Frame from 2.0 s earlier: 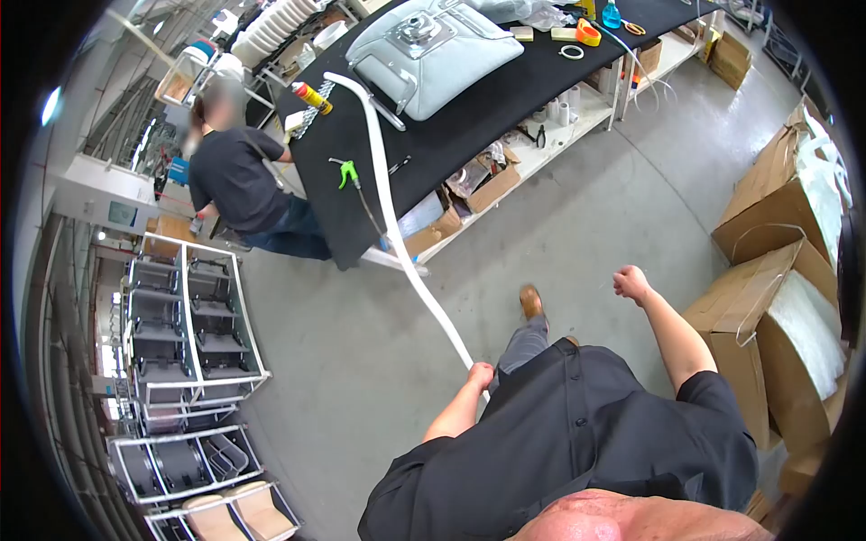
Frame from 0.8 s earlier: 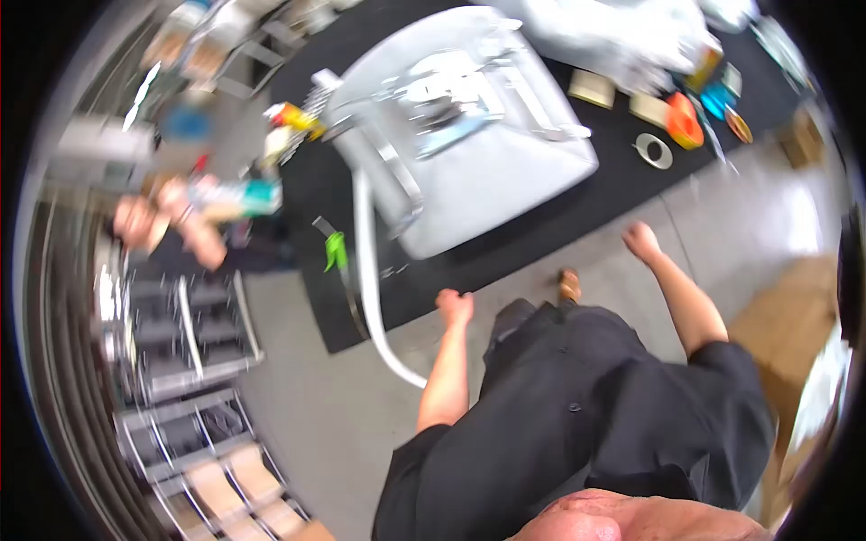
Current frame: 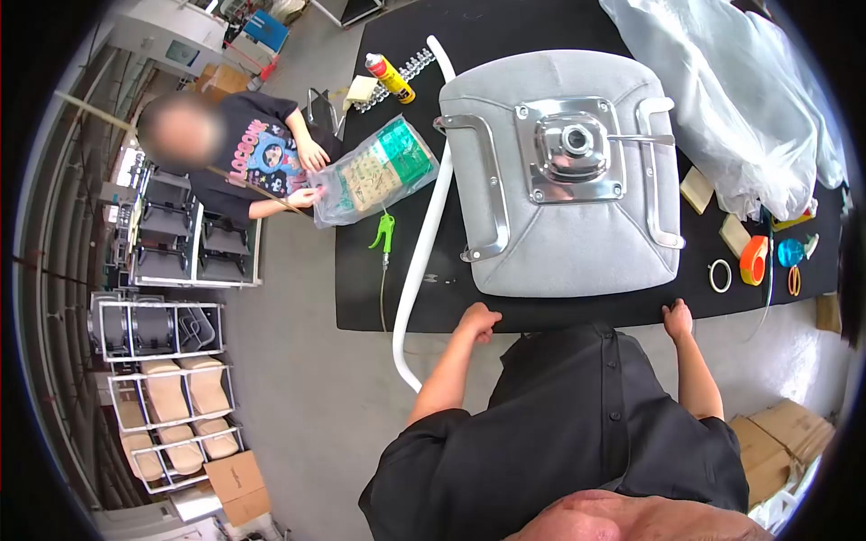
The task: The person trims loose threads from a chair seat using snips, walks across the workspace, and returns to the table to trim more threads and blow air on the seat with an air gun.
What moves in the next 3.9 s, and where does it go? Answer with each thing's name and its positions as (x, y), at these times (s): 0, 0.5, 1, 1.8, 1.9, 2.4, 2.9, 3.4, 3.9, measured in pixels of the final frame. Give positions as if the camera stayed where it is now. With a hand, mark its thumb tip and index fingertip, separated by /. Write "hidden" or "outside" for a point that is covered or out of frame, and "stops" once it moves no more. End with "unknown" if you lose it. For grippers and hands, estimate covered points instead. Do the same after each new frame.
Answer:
left hand: (500, 317)/(490, 327) (470, 258)/(452, 236) (536, 312)/(526, 313) (541, 303)/(527, 293) (541, 301)/(527, 290) (544, 298)/(530, 288) (544, 297)/(531, 286) stops
right hand: (664, 308)/(673, 309) (665, 306)/(675, 305) (669, 308)/(673, 315) (667, 277)/(679, 267) (669, 276)/(680, 267) (669, 275)/(683, 274) (669, 274)/(683, 275) (672, 264)/(684, 264) (672, 262)/(684, 264)

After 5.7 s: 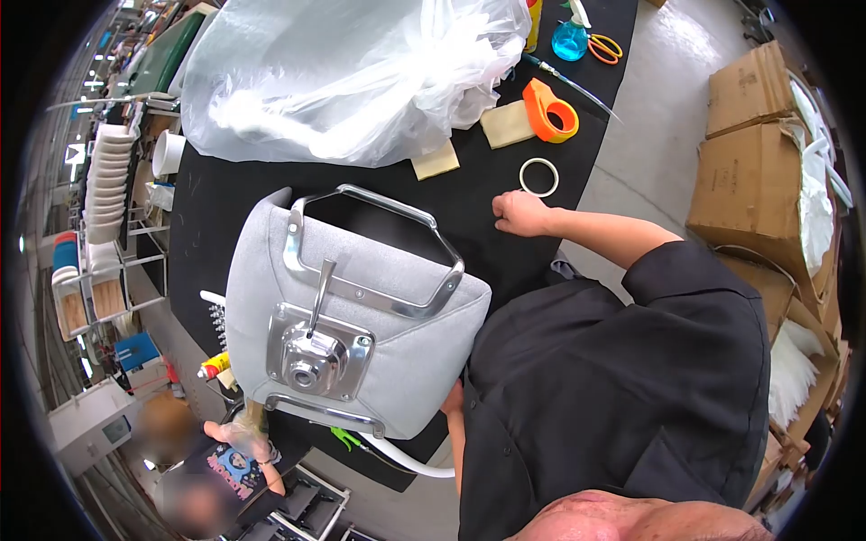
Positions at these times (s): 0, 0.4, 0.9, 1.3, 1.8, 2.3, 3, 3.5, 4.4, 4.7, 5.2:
small black thread snips: (394, 427) (394, 427) (394, 427) (394, 427) (394, 427) (394, 427) (394, 427) (394, 427) (383, 449) (394, 434) (376, 423)
right hand: (503, 227)/(503, 216) (518, 160)/(521, 156) (524, 195)/(527, 186) (524, 194)/(527, 185) (521, 190)/(526, 183) (503, 172)/(504, 164) (503, 170)/(506, 165) (503, 250)/(508, 245) (449, 418)/(450, 406) (399, 439)/(406, 432) (385, 421)/(375, 415)

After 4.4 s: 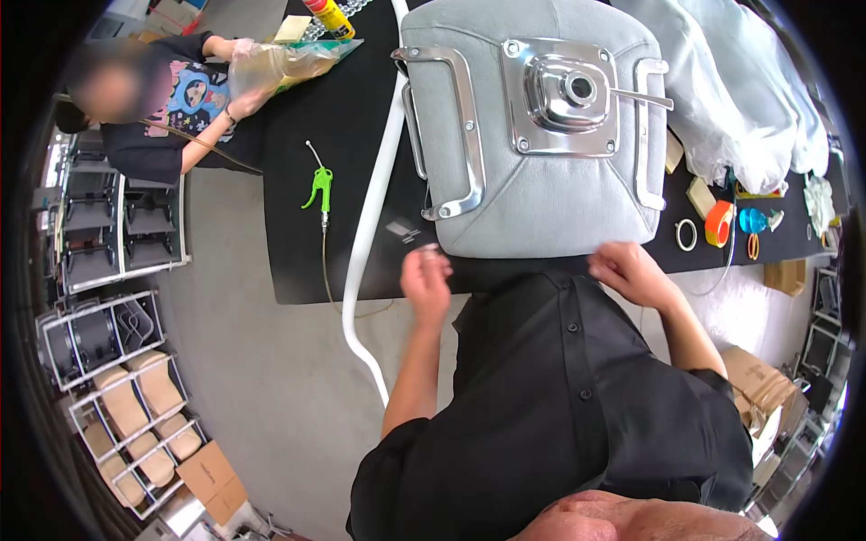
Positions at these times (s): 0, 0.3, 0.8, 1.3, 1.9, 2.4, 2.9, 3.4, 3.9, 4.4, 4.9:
small black thread snips: (411, 237) (525, 231) (515, 202) (509, 199) (501, 193) stops
left hand: (430, 253)/(436, 248) (522, 253)/(519, 242) (501, 244)/(496, 224) (500, 242)/(494, 224) (499, 243)/(494, 223) (500, 243)/(494, 222) (501, 243)/(494, 221) (500, 243)/(494, 221) (484, 218)/(478, 215) stops
right hand: (596, 273)/(600, 267) (526, 238)/(536, 242) (522, 210)/(523, 194) (512, 206)/(519, 194) (507, 201)/(511, 187) stops

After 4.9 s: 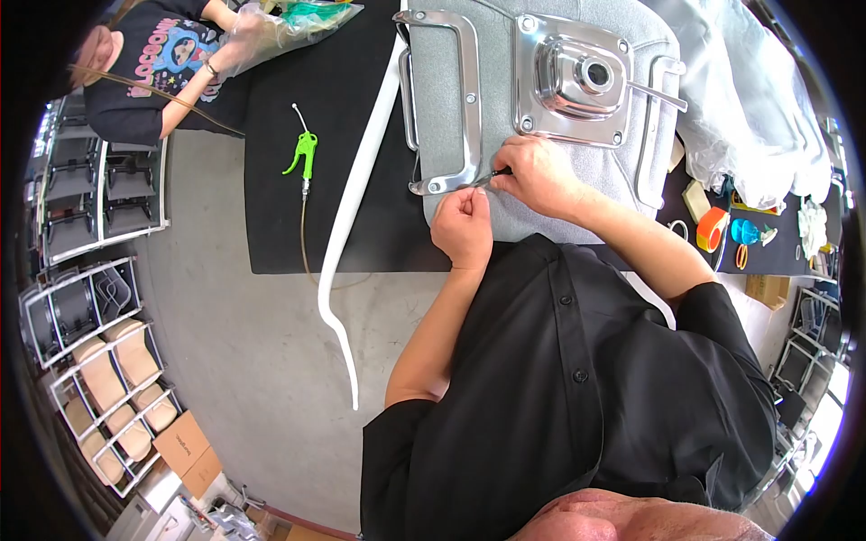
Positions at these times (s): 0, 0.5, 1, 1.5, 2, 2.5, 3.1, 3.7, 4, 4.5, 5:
small black thread snips: (498, 173) (496, 173) (509, 173) (545, 202) hidden hidden (651, 214) (653, 216) (653, 216) hidden hidden
left hand: (478, 191)/(472, 196) (477, 189)/(472, 195) (477, 194)/(471, 198) (478, 187)/(472, 194) (400, 243)/(401, 243) (429, 216)/(425, 212) (471, 198)/(478, 190) (424, 261)/(420, 261) (467, 375)/(464, 376) (458, 355)/(459, 353) (472, 392)/(474, 394)
right hand: (498, 183)/(506, 172) (498, 184)/(506, 172) (508, 187)/(514, 173) (548, 217)/(550, 200) (654, 191)/(649, 189) (637, 232)/(636, 234) (640, 231)/(649, 222) (597, 264)/(598, 259) (560, 268)/(558, 260) (482, 272)/(475, 256) (481, 272)/(469, 249)

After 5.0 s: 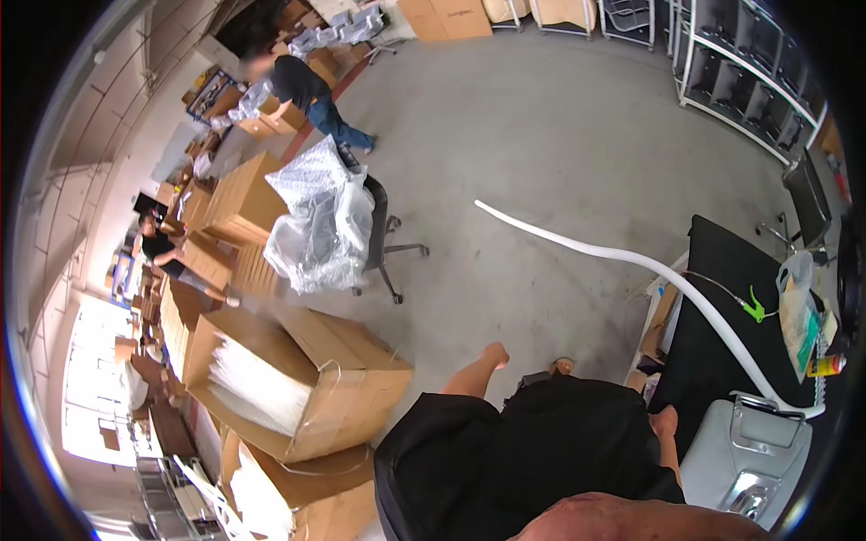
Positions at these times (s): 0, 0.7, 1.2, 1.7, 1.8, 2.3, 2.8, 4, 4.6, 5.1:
left hand: (506, 358)/(498, 357) (521, 393)/(516, 395) (517, 404)/(511, 402) (524, 399)/(519, 397) (525, 397)/(519, 399) (528, 399)/(521, 399) (515, 391)/(510, 391) (479, 294)/(474, 303) (480, 240)/(479, 244) (416, 204)/(416, 209)
right hand: (646, 417)/(664, 412) (651, 414)/(662, 414) (650, 415)/(659, 417) (651, 414)/(661, 417) (650, 414)/(661, 416) (651, 414)/(661, 416) (651, 414)/(661, 417) (611, 280)/(616, 281) (518, 218)/(523, 223) (527, 162)/(530, 161)

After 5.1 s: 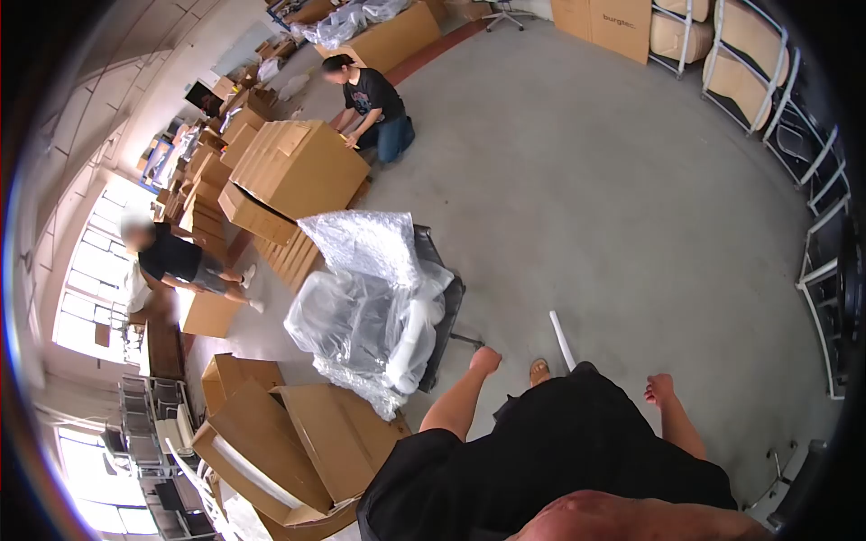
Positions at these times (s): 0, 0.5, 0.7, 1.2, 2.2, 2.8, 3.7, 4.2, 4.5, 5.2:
left hand: (497, 362)/(493, 362) (507, 336)/(503, 335) (512, 254)/(514, 262) (515, 227)/(512, 233) (523, 158)/(519, 165) (510, 117)/(510, 122) (534, 104)/(537, 111) (531, 93)/(533, 101) (519, 85)/(520, 92) (527, 91)/(529, 99)
right hand: (644, 381)/(648, 386) (634, 322)/(637, 320) (631, 237)/(633, 239) (613, 219)/(617, 223) (608, 123)/(612, 123) (583, 106)/(588, 108) (523, 59)/(527, 59) stops

